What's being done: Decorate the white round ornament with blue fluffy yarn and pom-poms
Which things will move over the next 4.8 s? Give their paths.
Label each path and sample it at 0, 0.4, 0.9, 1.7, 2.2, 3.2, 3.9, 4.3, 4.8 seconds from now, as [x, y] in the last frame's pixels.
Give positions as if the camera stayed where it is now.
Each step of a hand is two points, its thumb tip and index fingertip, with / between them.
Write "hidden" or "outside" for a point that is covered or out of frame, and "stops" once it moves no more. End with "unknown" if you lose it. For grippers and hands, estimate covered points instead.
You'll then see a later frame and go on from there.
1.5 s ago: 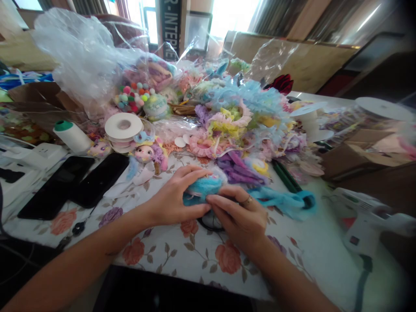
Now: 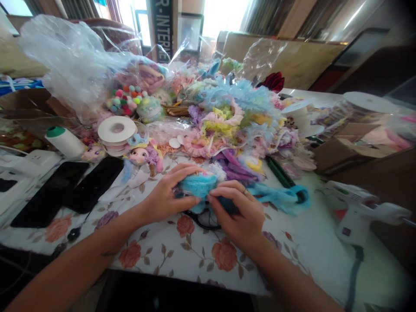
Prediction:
white round ornament with blue yarn: [198, 186] [196, 185] [190, 183] [194, 186] stops
left hand: [201, 198]/[204, 171] [198, 188]/[199, 169] [187, 171]/[191, 169] [199, 186]/[197, 170] [202, 193]/[203, 175] [199, 185]/[204, 172] [198, 179]/[202, 172] [200, 187]/[201, 169] [200, 196]/[200, 171]
right hand: [212, 193]/[211, 197] [212, 187]/[215, 189] [220, 177]/[224, 177] [210, 189]/[208, 187] [213, 190]/[204, 190] [209, 187]/[205, 186] [211, 185]/[203, 180] [209, 189]/[202, 188] [209, 188]/[204, 188]

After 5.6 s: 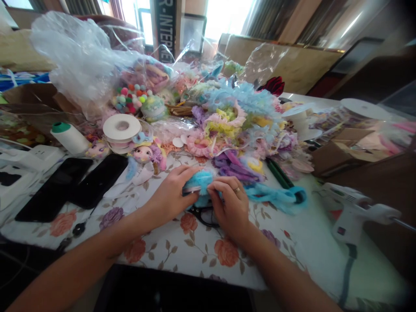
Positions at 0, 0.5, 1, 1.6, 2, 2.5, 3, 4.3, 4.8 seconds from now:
white round ornament with blue yarn: [200, 185] [198, 185] [198, 186] [203, 184] [204, 188] [203, 188] [205, 186] [184, 166] [191, 174]
long blue fluffy yarn strand: [269, 195] [266, 194] [267, 195] [272, 195] [274, 196] [277, 196] [281, 196] [257, 192] [257, 192]
left hand: [197, 190]/[204, 170] [196, 191]/[204, 169] [196, 191]/[203, 170] [197, 194]/[208, 171] [208, 201]/[211, 174] [206, 189]/[207, 170] [206, 201]/[212, 168] [192, 167]/[184, 151] [200, 177]/[190, 147]
right hand: [212, 186]/[208, 189] [210, 187]/[206, 189] [207, 187]/[203, 189] [210, 195]/[205, 196] [211, 196]/[212, 199] [216, 189]/[215, 189] [225, 191]/[221, 191] [236, 174]/[235, 169] unknown

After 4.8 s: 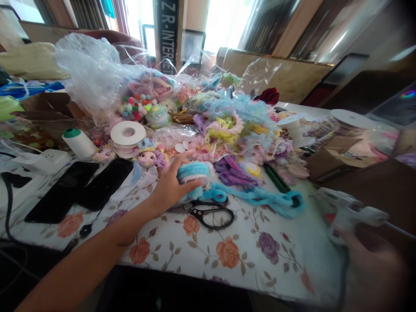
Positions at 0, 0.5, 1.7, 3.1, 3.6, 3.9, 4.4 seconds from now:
white round ornament with blue yarn: [194, 178] [199, 181] [192, 169] stops
white hot glue gun: [350, 214] [372, 212] [261, 199] [240, 222] stops
left hand: [203, 180]/[193, 153] [207, 188]/[202, 165] [201, 178]/[192, 158] [202, 182]/[195, 160] stops

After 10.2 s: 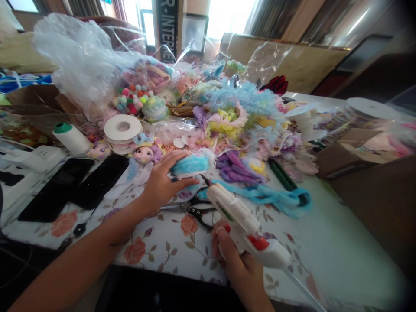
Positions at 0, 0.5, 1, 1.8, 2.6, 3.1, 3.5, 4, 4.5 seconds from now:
white round ornament with blue yarn: [192, 166] [192, 166] [192, 166] [192, 165] [192, 165] [192, 165] [192, 165] [191, 165] [181, 163]
left hand: [200, 181]/[190, 155] [199, 182]/[191, 155] [199, 182]/[191, 155] [198, 181]/[189, 154] [199, 182]/[190, 155] [199, 181]/[190, 154] [199, 182]/[190, 154] [198, 180]/[188, 154] [187, 161]/[177, 148]

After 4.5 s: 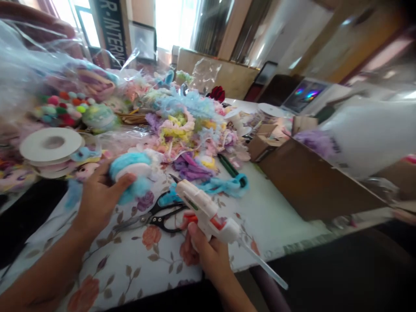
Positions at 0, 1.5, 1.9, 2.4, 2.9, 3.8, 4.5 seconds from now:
white round ornament with blue yarn: [132, 173] [131, 174] [140, 187] [143, 191] [150, 188] [153, 187] [156, 189]
long blue fluffy yarn strand: [215, 186] [215, 186] [188, 182] [215, 189] [211, 187] stops
left hand: [137, 170]/[127, 158] [133, 167]/[133, 162] [145, 181]/[144, 171] [153, 188]/[149, 180] [158, 193]/[152, 171] [160, 198]/[153, 174] [160, 200]/[157, 176]

